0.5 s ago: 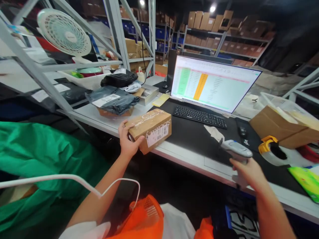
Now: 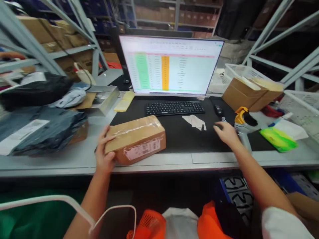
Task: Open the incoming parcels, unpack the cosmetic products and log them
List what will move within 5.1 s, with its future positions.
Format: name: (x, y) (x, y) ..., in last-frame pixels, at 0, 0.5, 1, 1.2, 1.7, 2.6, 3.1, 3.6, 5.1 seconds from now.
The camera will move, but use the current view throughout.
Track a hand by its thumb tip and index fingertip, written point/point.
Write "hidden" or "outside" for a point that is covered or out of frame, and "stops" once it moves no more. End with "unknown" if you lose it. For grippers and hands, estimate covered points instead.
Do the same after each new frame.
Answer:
taped brown cardboard parcel: (136, 139) (139, 135) (145, 126) (145, 125) (142, 129) (140, 129) (107, 141) hidden (116, 131)
black utility knife: hidden hidden (202, 129) (201, 134) (185, 143) (190, 116) (179, 129) (160, 142) (142, 139)
left hand: (116, 152)/(117, 137) (117, 139)/(117, 138) (154, 135)/(149, 132) (164, 134)/(163, 130) (153, 145)/(152, 140) (151, 147)/(150, 143) (83, 157)/(67, 145) unknown
right hand: (217, 127)/(216, 125) (191, 114)/(190, 110) (197, 130)/(203, 128) (201, 137)/(202, 130) (188, 148)/(184, 141) (189, 122)/(188, 118) (182, 132)/(181, 130) (166, 144)/(164, 140) (149, 141)/(147, 136)

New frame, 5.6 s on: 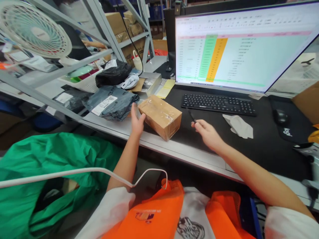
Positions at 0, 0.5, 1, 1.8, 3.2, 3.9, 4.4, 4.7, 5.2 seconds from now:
taped brown cardboard parcel: (160, 117) (198, 126) (200, 126) (204, 128) (195, 128) (194, 125) (200, 131) stops
black utility knife: (193, 119) (232, 120) (209, 133) (268, 140) (257, 143) (257, 143) (252, 135) (249, 137) (244, 125)
left hand: (146, 115)/(143, 104) (182, 141)/(171, 125) (194, 140)/(195, 135) (198, 127)/(198, 122) (199, 108)/(202, 109) (206, 108)/(201, 109) (209, 113)/(201, 113) (210, 115)/(203, 116) (212, 113)/(203, 114)
right hand: (196, 121)/(192, 125) (227, 114)/(222, 121) (216, 140)/(210, 130) (272, 144)/(271, 139) (208, 126)/(207, 114) (207, 125)/(205, 116) (256, 134)/(259, 130) (256, 143)/(256, 141) (263, 137)/(255, 124)

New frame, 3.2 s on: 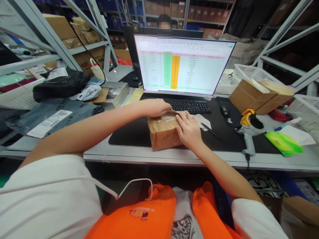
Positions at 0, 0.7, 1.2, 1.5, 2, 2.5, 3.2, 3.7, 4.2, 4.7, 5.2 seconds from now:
taped brown cardboard parcel: (167, 131) (166, 128) (172, 132) (171, 132) (171, 132) (172, 131) (167, 129) (166, 129) (174, 125) (181, 119) (168, 122)
black utility knife: (211, 131) (211, 131) (210, 128) (209, 130) (201, 121) (233, 123) (222, 132) stops
bubble wrap strip: hidden hidden hidden hidden hidden hidden (171, 123) (163, 127) (173, 123) (189, 118) (225, 121)
left hand: (167, 112)/(170, 113) (173, 112)/(169, 113) (176, 115)/(170, 117) (176, 117)/(172, 119) (178, 115)/(172, 117) (177, 111)/(171, 114) (167, 119)/(169, 121) (146, 132)/(135, 123) (157, 122)/(153, 99) (178, 115)/(180, 98) (154, 108)/(152, 101)
right hand: (176, 126)/(174, 117) (176, 125)/(173, 118) (212, 126)/(214, 123) (214, 133)/(214, 132) (213, 127)/(207, 118) (230, 122)/(234, 125) (180, 134)/(177, 130) (180, 124)/(181, 130) (194, 135)/(191, 131) (190, 120)/(189, 125) (239, 108)/(234, 110)

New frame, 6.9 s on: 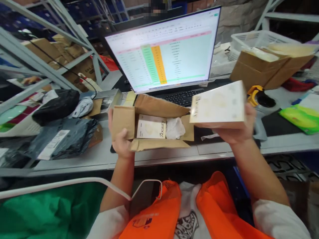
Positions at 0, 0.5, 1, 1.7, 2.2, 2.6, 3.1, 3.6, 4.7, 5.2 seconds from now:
taped brown cardboard parcel: (152, 125) (135, 142) (146, 133) (135, 130) (104, 131) (97, 135) stops
grey barcode scanner: (260, 127) (260, 127) (260, 127) (260, 127) (260, 127) (260, 127) hidden hidden (219, 127) (241, 114)
cream cosmetic box: (218, 106) (178, 115) hidden hidden (174, 126) stops
cream cosmetic box: (152, 128) (123, 142) (134, 137) (147, 131) (196, 113) (191, 112) (184, 111) (165, 101) (168, 106) (169, 110)
left hand: (126, 128)/(114, 108) (97, 162)/(65, 146) (129, 140)/(113, 117) (109, 138)/(98, 122) (71, 144)/(48, 138) unknown
right hand: (244, 101)/(213, 98) (174, 121)/(175, 113) (146, 138)/(136, 137) (157, 129)/(150, 132) (200, 126)/(211, 108) unknown

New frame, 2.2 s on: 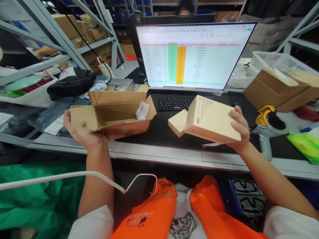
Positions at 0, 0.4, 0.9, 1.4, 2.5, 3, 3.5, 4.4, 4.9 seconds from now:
taped brown cardboard parcel: (116, 118) (109, 120) stops
grey barcode scanner: (264, 141) (264, 141) hidden hidden (234, 139) (254, 131) (258, 135) stops
bubble wrap strip: (212, 144) (212, 144) (212, 144) (212, 144) (212, 144) (212, 144) (210, 127) (208, 136) (208, 136)
cream cosmetic box: (212, 120) (207, 118) (201, 116) (182, 102) (184, 107) (183, 112) (180, 113) stops

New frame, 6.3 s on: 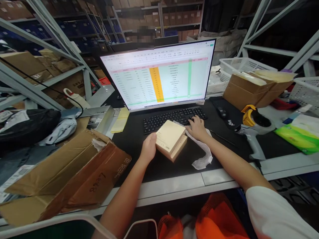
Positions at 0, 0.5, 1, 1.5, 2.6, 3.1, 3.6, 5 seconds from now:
cream cosmetic box: (175, 149) (175, 149) (175, 149) (175, 149) (175, 149) (175, 149) (178, 140) (271, 123)
cream cosmetic box: (170, 135) (170, 135) (170, 135) (170, 135) (170, 135) (159, 129) (165, 133) (296, 140)
left hand: (155, 132)/(161, 135) (157, 133)/(162, 134) (159, 134)/(163, 132) (159, 134)/(162, 132) (159, 134)/(162, 133) (148, 131)/(156, 128) (152, 135)/(159, 129) (292, 153)/(278, 127)
right hand: (187, 126)/(189, 120) (187, 126)/(189, 120) (188, 126)/(189, 120) (188, 126)/(188, 120) (188, 127)/(188, 121) (186, 142)/(185, 146) (173, 148)/(184, 134) (304, 152)/(272, 137)

